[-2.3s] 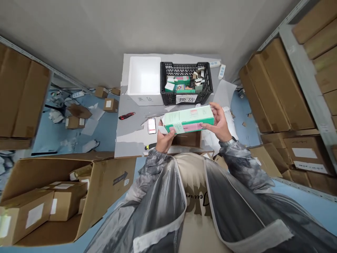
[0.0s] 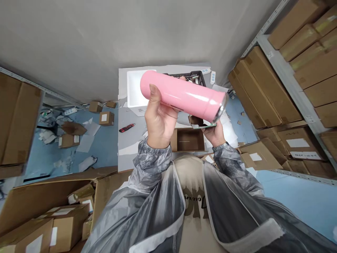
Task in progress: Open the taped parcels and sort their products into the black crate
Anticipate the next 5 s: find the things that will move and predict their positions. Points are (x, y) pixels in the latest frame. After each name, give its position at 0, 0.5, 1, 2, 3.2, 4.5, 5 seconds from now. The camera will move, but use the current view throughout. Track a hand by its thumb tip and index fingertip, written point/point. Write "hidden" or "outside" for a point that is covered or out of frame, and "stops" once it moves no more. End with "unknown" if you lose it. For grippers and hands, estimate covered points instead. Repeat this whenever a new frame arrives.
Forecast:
pink thermos bottle: (183, 96) (177, 98) (169, 110) (167, 100) (172, 118) (197, 108) (177, 93)
green and white thermos box: (203, 122) (203, 119) (202, 121) (201, 122) (207, 119) (210, 114) (209, 110)
left hand: (153, 78)/(166, 77) (155, 96)/(171, 95) (157, 96)/(167, 92) (139, 93)/(151, 86) (179, 122)/(162, 113) (206, 117)/(184, 102) (171, 102)/(180, 101)
right hand: (216, 113)/(208, 114) (216, 112)/(208, 114) (213, 115)/(207, 114) (213, 118)/(207, 116) (214, 114)/(208, 114) (219, 108)/(214, 108) (219, 106)/(214, 106)

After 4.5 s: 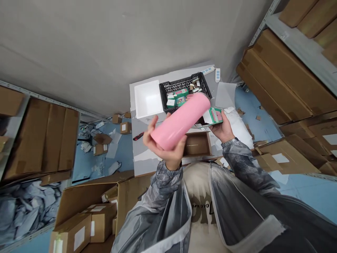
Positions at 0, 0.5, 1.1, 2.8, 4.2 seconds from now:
pink thermos bottle: (180, 121) (166, 106) (160, 128) hidden hidden
green and white thermos box: (212, 117) (210, 113) (204, 117) (205, 122) (180, 85)
left hand: (188, 129)/(169, 116) (160, 116)/(172, 112) (188, 126)/(165, 107) unknown
right hand: (221, 110)/(215, 110) (219, 108)/(214, 108) (214, 112)/(209, 112) (210, 117)/(204, 118) (207, 109)/(203, 110)

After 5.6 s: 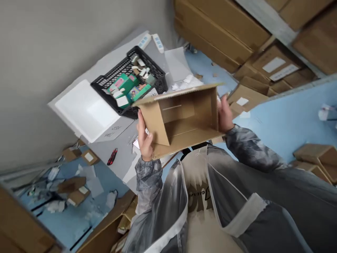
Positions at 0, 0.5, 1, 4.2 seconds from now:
open empty cardboard box: (182, 119) (287, 116) (268, 120) hidden
right hand: (234, 90)/(213, 88) outside/(310, 113) (336, 133)/(312, 121) unknown

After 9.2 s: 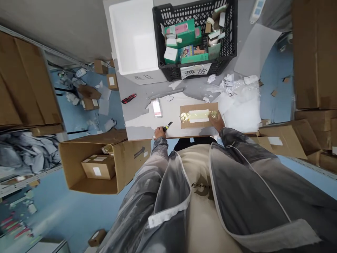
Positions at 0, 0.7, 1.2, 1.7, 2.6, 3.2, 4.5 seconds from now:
black and yellow utility knife: (166, 127) (182, 117) (203, 114) (201, 115) (168, 122) (174, 123) (177, 122)
left hand: (166, 132)/(164, 128) (183, 121)/(180, 118) (202, 119)/(204, 115) (195, 116)/(205, 115) (165, 125)/(172, 120) (174, 126)/(175, 119) (177, 126)/(177, 119)
right hand: (209, 116)/(212, 110) (203, 114)/(219, 103) (207, 117)/(209, 116) (212, 114)/(208, 115) unknown

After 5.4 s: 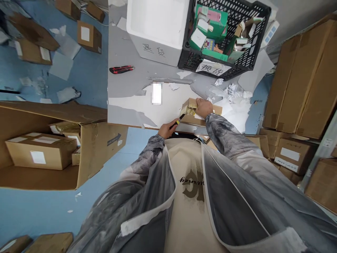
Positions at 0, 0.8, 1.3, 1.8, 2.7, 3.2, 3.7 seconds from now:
cardboard parcel with yellow tape: (199, 113) (201, 120) (201, 123) (204, 123) (203, 122) (206, 108) (200, 108)
black and yellow utility knife: (179, 120) (180, 127) (180, 128) (184, 127) (181, 126) (182, 115) (182, 103)
left hand: (176, 125)/(177, 118) (179, 130)/(181, 125) (179, 132)/(182, 125) (182, 132)/(183, 126) (179, 130)/(180, 123) unknown
right hand: (195, 108)/(196, 102) (197, 114)/(197, 111) (203, 113)/(199, 111) (201, 113)/(202, 101) (216, 114)/(220, 115) (211, 119)/(208, 123) (203, 124)/(203, 116)

